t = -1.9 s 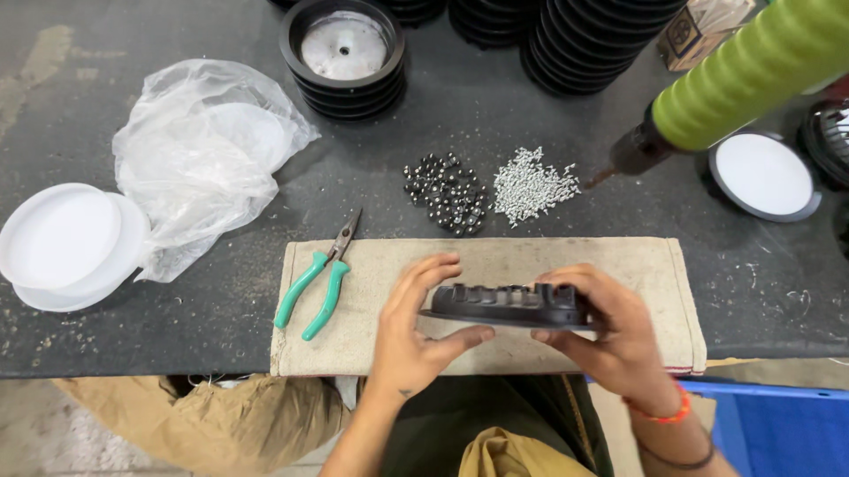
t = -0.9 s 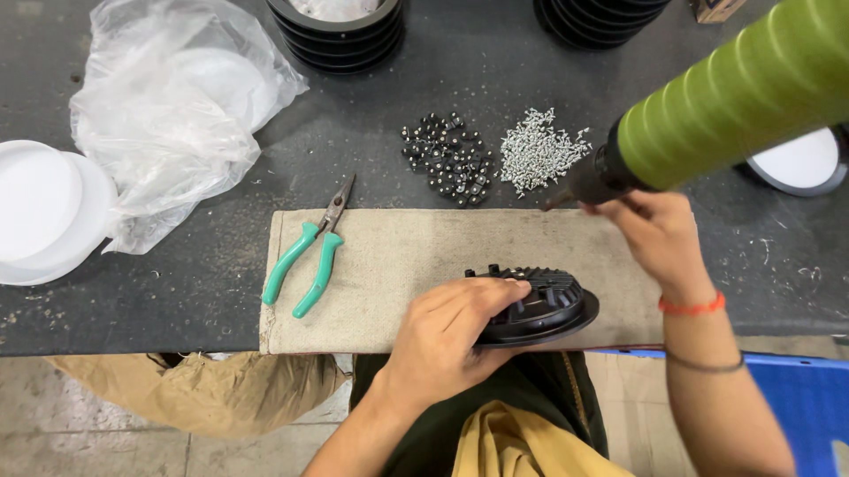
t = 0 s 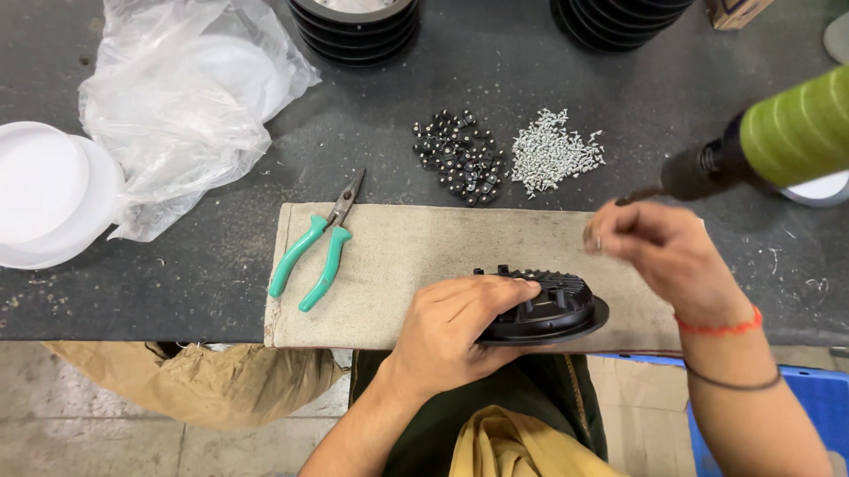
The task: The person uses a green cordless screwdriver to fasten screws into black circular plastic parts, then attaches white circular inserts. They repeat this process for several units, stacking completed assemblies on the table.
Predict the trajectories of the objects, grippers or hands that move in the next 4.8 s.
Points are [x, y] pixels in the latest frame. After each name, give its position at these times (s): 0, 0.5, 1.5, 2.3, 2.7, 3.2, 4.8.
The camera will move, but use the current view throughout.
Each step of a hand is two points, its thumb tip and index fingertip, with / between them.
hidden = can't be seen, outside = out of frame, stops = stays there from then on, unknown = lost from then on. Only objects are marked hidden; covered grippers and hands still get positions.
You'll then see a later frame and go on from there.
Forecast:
black round ribbed plastic housing: [537, 307] [535, 306] [544, 306] [546, 295] [545, 294] [554, 304] [812, 226]
green electric screwdriver: [776, 139] [776, 139] [771, 160] [761, 296] [763, 273] [772, 226] [661, 62]
small silver screw: [596, 242] [584, 262] [554, 310] [556, 298] [558, 295] hidden hidden
left hand: [526, 343]/[526, 290] [527, 336]/[532, 279] [536, 330]/[528, 276] [544, 321]/[528, 262] [546, 316]/[534, 260] [549, 329]/[546, 272] outside
right hand: [607, 247]/[601, 247] [570, 327]/[566, 321] [771, 219]/[834, 67] outside/[815, 308] [815, 258]/[837, 216] [766, 216]/[801, 172] [799, 252]/[845, 225]

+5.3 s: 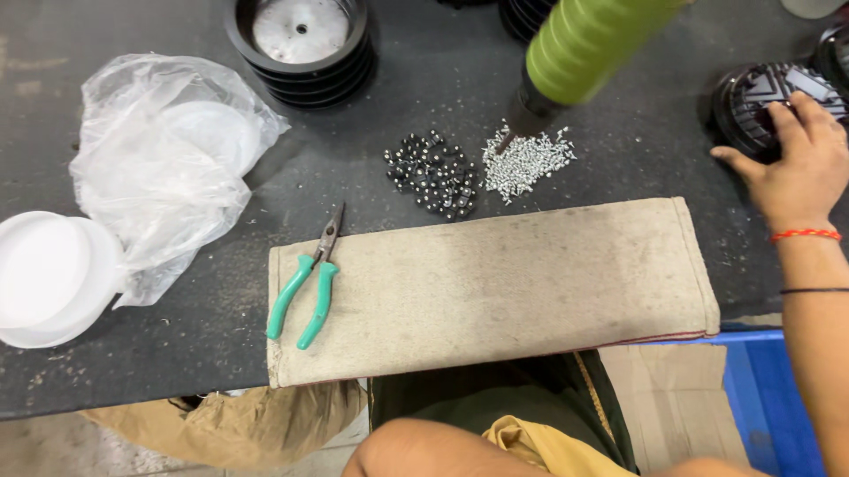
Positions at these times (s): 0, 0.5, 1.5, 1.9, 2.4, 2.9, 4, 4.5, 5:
black round ribbed plastic housing: [776, 106] [766, 102] [744, 94] stops
black round ribbed plastic housing: hidden hidden [320, 59] [471, 270] [504, 299] [498, 287] [485, 278] stops
green electric screwdriver: [577, 53] [577, 53] [577, 53] [577, 53] [707, 144] [683, 207] [674, 181] [655, 194] [649, 213]
right hand: [716, 153]/[773, 108] [617, 192]/[640, 155] [592, 224]/[601, 202] [753, 45]/outside [666, 158]/[716, 108] [604, 209]/[627, 189] [596, 181]/[623, 157] [565, 201]/[593, 171] [535, 225]/[569, 197]

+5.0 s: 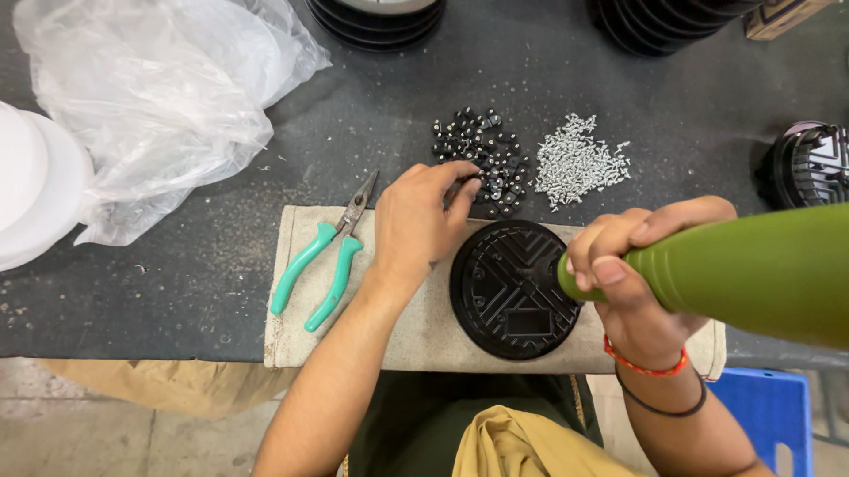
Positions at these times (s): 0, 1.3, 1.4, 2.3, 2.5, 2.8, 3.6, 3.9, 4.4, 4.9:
green electric screwdriver: [723, 269] [737, 258] [728, 247] [724, 238] [729, 239] [733, 239] [730, 231] [726, 232] [733, 243] [745, 234]
left hand: [476, 184]/[473, 168] [504, 285]/[520, 271] [508, 281]/[520, 268] [516, 277]/[521, 267] [517, 278]/[522, 268] [516, 276]/[524, 264] [489, 266]/[492, 238] [489, 266]/[494, 239] [490, 268]/[494, 240] [534, 285]/[527, 254]
right hand: [607, 256]/[653, 236] [677, 258]/[717, 240] [667, 247]/[706, 232] [640, 235]/[688, 221] [635, 233]/[689, 217] [628, 236]/[683, 223] [659, 231]/[700, 214] [661, 229]/[707, 213] [636, 232]/[685, 215] [695, 228]/[738, 211]

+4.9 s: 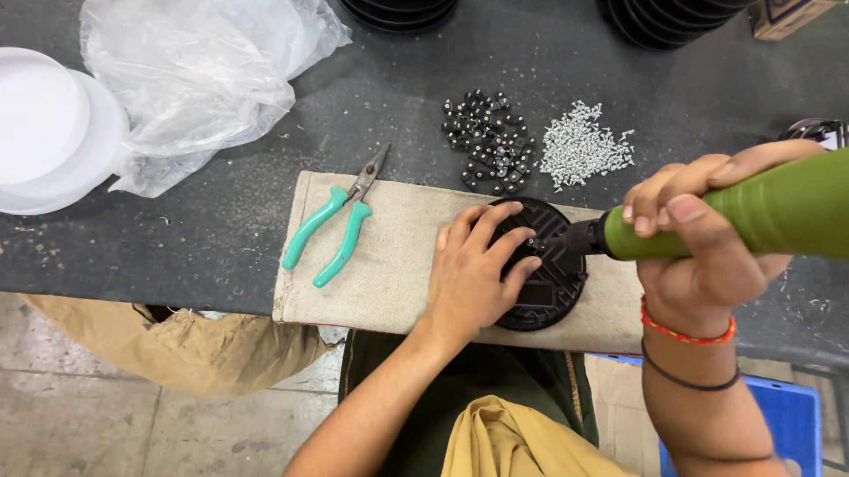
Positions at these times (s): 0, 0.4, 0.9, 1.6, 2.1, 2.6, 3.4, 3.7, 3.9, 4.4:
black round ribbed plastic housing: [528, 264] [528, 263] [527, 263] [526, 264] [539, 285] [520, 239] stops
green electric screwdriver: [743, 215] [735, 221] [727, 224] [736, 166] [817, 164] [731, 81] stops
white circular plastic insert: [36, 114] [36, 114] [36, 114] [36, 114] [36, 114] [36, 114] [432, 248] [590, 321] [562, 310] [571, 294]
left hand: [535, 264]/[529, 233] [534, 265]/[527, 236] [535, 265]/[526, 238] [537, 273]/[517, 219] [518, 347]/[522, 288] [441, 194]/[443, 174] [397, 294]/[401, 278] [528, 359]/[534, 342] [512, 348]/[520, 335] [476, 229]/[471, 203]
right hand: [689, 196]/[730, 179] [679, 202]/[719, 186] [670, 209]/[709, 190] [624, 185]/[666, 162] [810, 179]/[809, 155] [671, 226]/[662, 224] [552, 339]/[574, 315] [592, 323]/[605, 303] [585, 324]/[594, 297] [609, 313]/[621, 292]

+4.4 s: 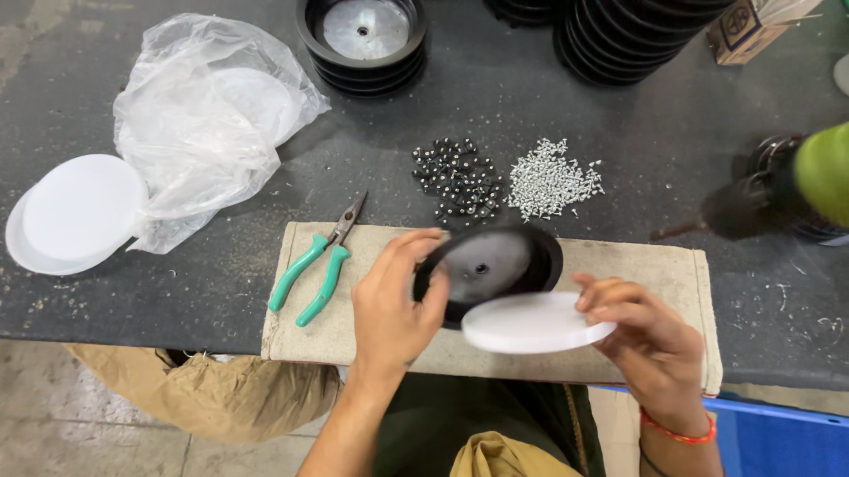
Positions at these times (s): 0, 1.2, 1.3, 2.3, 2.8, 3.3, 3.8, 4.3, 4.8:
black round ribbed plastic housing: [488, 272] [519, 326] [521, 328] [523, 351] [531, 340] [534, 342] [538, 337] [539, 332] [528, 333]
left hand: [445, 265]/[439, 241] [522, 392]/[510, 302] [524, 382]/[514, 309] [508, 387]/[511, 326] [524, 374]/[524, 311] [527, 382]/[528, 315] [523, 373]/[531, 310] [523, 361]/[536, 300] [522, 364]/[537, 299]
right hand: [589, 341]/[593, 319] [528, 336]/[575, 312] [531, 337]/[584, 310] [541, 371]/[556, 317] [594, 217]/[590, 184] [580, 223]/[580, 215] [571, 226]/[570, 218] [587, 332]/[588, 315] [567, 347]/[553, 334]

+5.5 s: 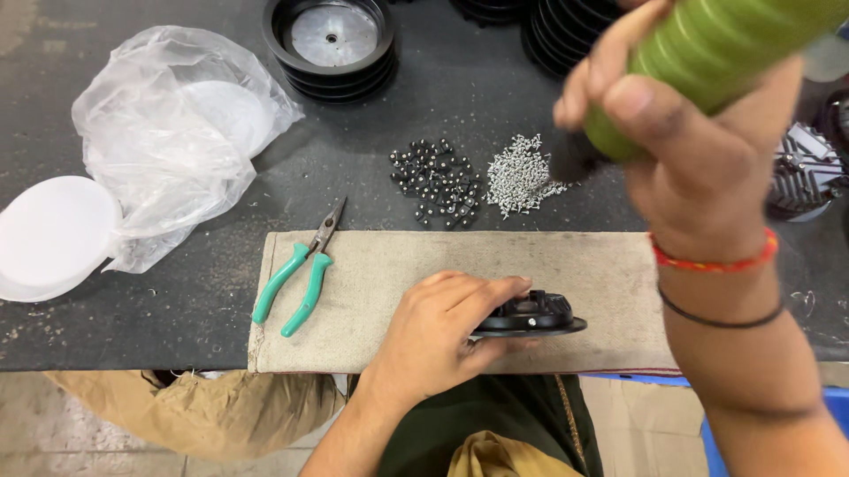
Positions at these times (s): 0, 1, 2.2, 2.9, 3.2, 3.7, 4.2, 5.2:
black round ribbed plastic housing: [527, 315] [529, 299] [530, 283] [438, 280] [470, 322] [490, 344] [500, 336] [466, 331]
green electric screwdriver: [690, 66] [737, 254] [758, 184] outside stops
small silver screw: [532, 321] [537, 304] hidden hidden hidden hidden hidden hidden
left hand: [521, 347]/[520, 282] [530, 332]/[523, 266] [533, 312]/[520, 252] [464, 288]/[461, 247] [452, 316]/[463, 279] [500, 375]/[484, 313] [508, 367]/[487, 313] [462, 336]/[458, 294]
right hand: [657, 100]/[664, 33] [801, 259]/[769, 219] [649, 223]/[678, 176] [459, 321]/[467, 271] [489, 338]/[493, 306] [496, 353]/[503, 314] [557, 245]/[547, 234] [516, 218]/[521, 211]

